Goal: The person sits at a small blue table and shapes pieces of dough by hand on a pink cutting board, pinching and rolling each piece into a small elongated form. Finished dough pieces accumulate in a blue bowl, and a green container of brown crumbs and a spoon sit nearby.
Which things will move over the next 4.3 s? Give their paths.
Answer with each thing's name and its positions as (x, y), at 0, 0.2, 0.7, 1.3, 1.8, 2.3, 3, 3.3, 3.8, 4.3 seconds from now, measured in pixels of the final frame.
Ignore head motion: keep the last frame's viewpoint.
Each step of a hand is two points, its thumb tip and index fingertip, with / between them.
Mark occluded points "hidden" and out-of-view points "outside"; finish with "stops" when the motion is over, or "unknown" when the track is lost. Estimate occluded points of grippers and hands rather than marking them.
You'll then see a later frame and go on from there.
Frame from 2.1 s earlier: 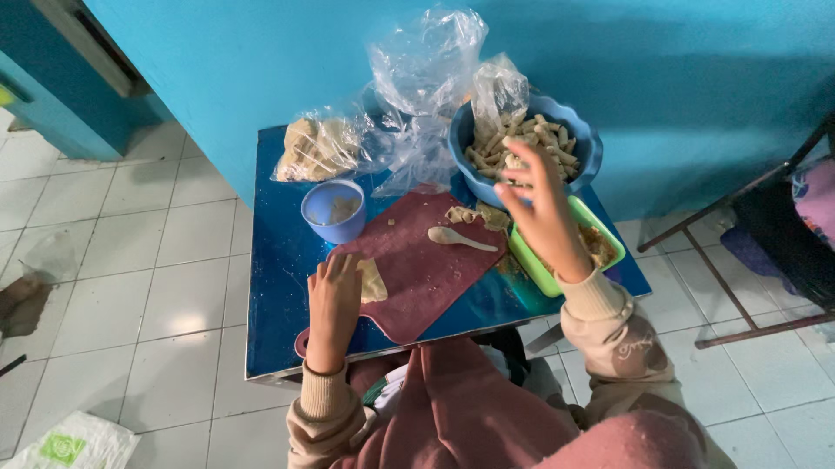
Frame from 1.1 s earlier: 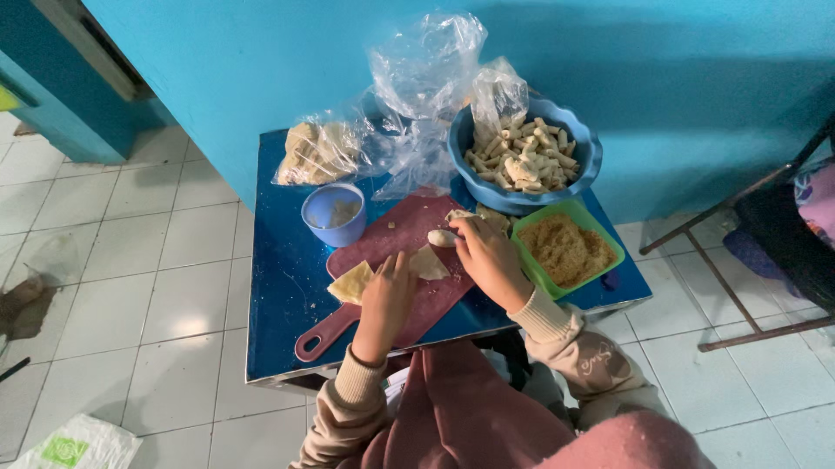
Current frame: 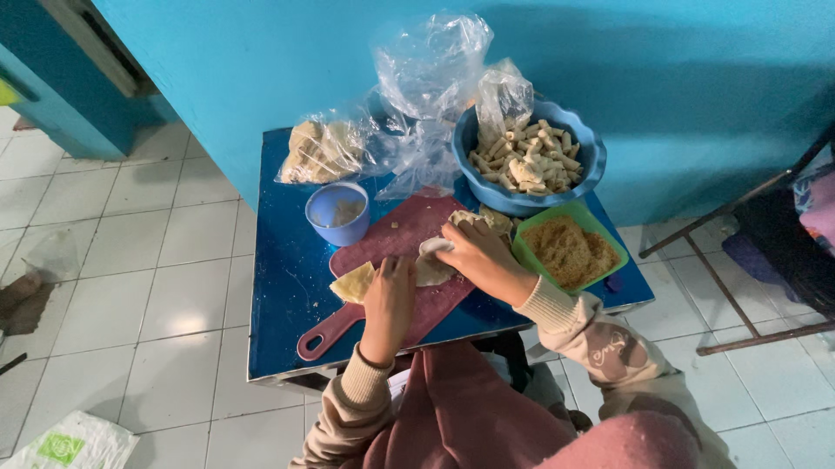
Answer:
right hand: (448, 259)/(435, 253) (443, 262)/(431, 254) (445, 262)/(425, 253) (441, 272)/(430, 261) (464, 259)/(459, 249) (561, 254)/(572, 252) (551, 244)/(556, 251) (499, 243)/(505, 249) (429, 281)/(423, 270) (424, 282)/(421, 275)

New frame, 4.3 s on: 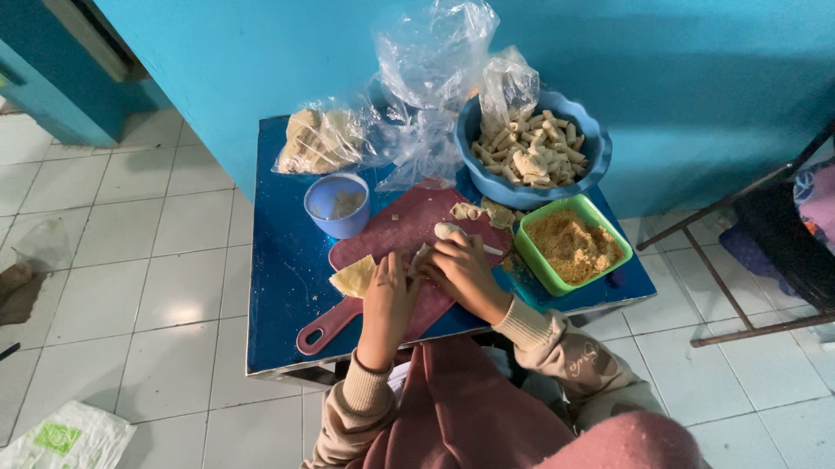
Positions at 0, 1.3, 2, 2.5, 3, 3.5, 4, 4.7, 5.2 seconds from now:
thin triangular dough wrapper: (419, 262) (427, 262) (423, 260) (419, 257) (420, 259) (420, 262) (417, 255) (411, 245) (426, 257)
left hand: (417, 276)/(406, 255) (423, 269)/(420, 262) (422, 275)/(407, 257) (414, 262)/(406, 262) (414, 260)/(413, 257) (417, 273)/(413, 259) (407, 268)/(410, 251) (368, 268)/(366, 240) (358, 269)/(360, 255)
right hand: (422, 273)/(419, 266) (439, 261)/(444, 237) (434, 277)/(426, 268) (427, 276)/(425, 263) (426, 260)/(428, 250) (432, 273)/(421, 255) (430, 262)/(424, 246) (419, 247)/(419, 236) (431, 255)/(435, 250)

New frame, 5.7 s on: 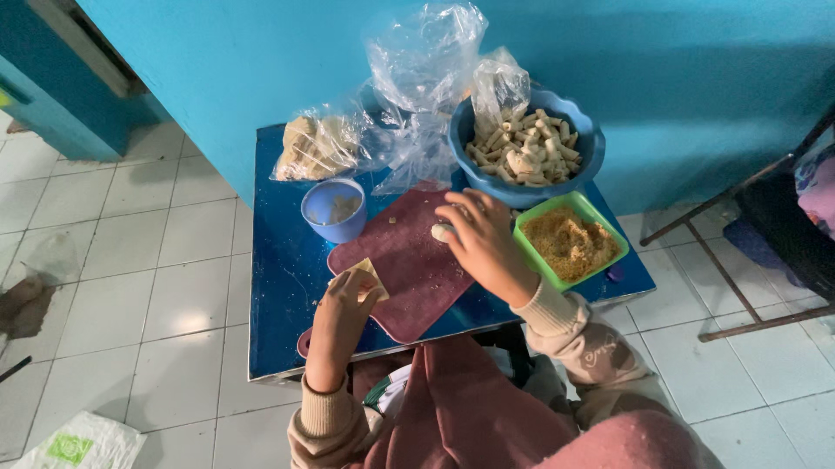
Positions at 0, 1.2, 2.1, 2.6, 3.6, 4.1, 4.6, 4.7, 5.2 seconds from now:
thin triangular dough wrapper: (367, 278) (431, 261) (432, 269) (432, 269) (428, 268) stops
left hand: (378, 290)/(371, 284) (433, 259)/(427, 258) (414, 273)/(407, 263) (413, 272)/(405, 266) (410, 273)/(405, 260) (415, 277)/(408, 268) (425, 286)/(415, 268) stops
right hand: (444, 233)/(440, 212) (466, 237)/(456, 218) (455, 255)/(445, 245) (450, 250)/(443, 241) (535, 238)/(539, 238) (542, 222)/(547, 232) (431, 272)/(432, 268) (425, 278)/(425, 270) (432, 285)/(431, 276)

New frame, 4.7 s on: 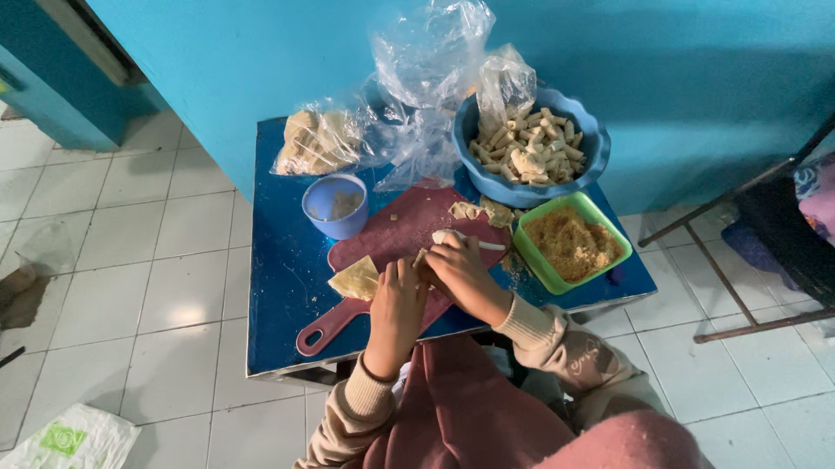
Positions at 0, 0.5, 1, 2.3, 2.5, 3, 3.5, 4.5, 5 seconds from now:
right hand: (423, 275)/(424, 267) (431, 282)/(430, 273) (445, 267)/(442, 256) (444, 268)/(446, 242) (434, 270)/(439, 260) (437, 294)/(428, 280) (433, 276)/(429, 268) (433, 277)/(424, 260) (443, 276)/(436, 259)

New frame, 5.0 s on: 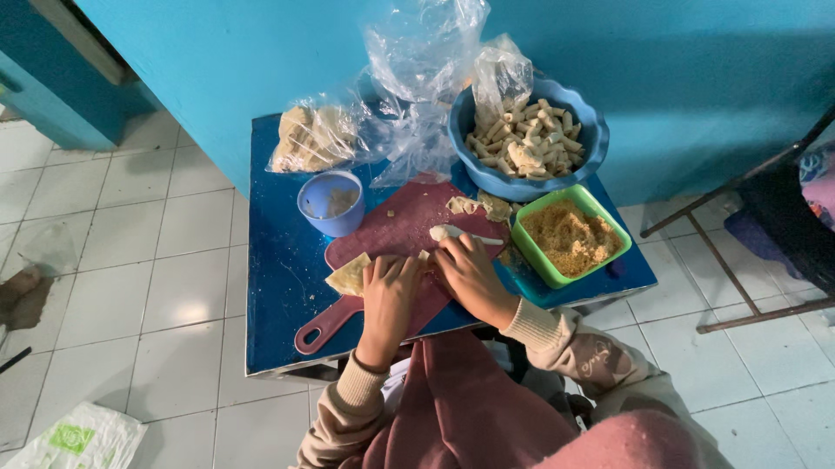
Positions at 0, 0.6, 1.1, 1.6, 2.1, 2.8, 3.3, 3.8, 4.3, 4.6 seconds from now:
white plastic spoon: (454, 233) (454, 233) (454, 233) (454, 233) (454, 233) (454, 233) (449, 234) (436, 234) (432, 241) (432, 243)
thin triangular dough wrapper: (424, 258) (419, 261) (418, 260) (420, 262) (489, 183) hidden hidden hidden hidden hidden
thin triangular dough wrapper: hidden hidden hidden (367, 272) (371, 272) (341, 251) (425, 255) (432, 264) stops
left hand: (422, 273)/(422, 262) (407, 269)/(408, 241) (370, 276)/(371, 246) (382, 292)/(370, 269) (365, 270)/(364, 272) (316, 250)/(313, 246) (418, 248)/(411, 249) (415, 273)/(408, 256) (413, 272)/(401, 261) (413, 267)/(403, 262)
right hand: (444, 271)/(437, 254) (445, 271)/(435, 258) (434, 258)/(427, 248) (433, 263)/(431, 256) (496, 188)/(495, 177) (391, 309)/(378, 278) (473, 236)/(460, 209) (468, 248)/(451, 234) (465, 252)/(438, 244) (456, 258)/(442, 250)

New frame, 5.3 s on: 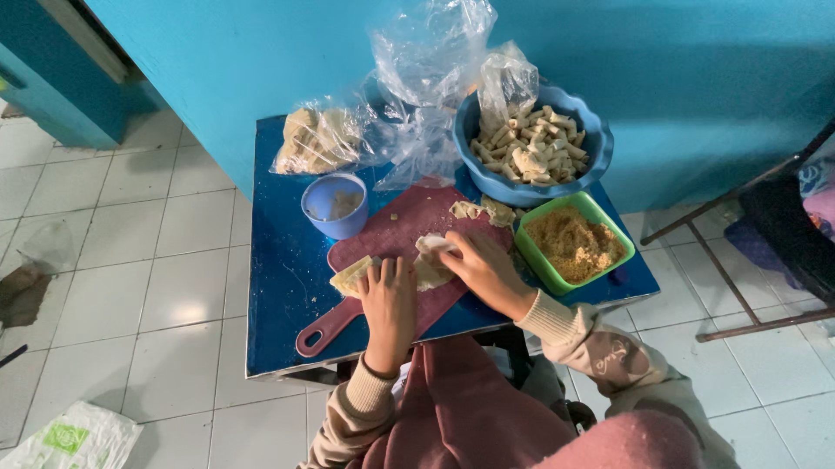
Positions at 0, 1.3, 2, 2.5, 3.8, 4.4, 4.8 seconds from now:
white plastic spoon: (437, 244) (450, 237) stops
left hand: (411, 271)/(405, 267) (408, 273)/(403, 271) (407, 276)/(404, 269) (413, 284)/(406, 266) (423, 281)/(404, 264) (424, 286)/(420, 278) (430, 280)/(423, 277)
right hand: (451, 264)/(444, 252) (473, 262)/(469, 253) (549, 243)/(548, 242) (518, 234)/(522, 240) (454, 271)/(465, 258) (445, 278)/(450, 267) (441, 274)/(450, 260)

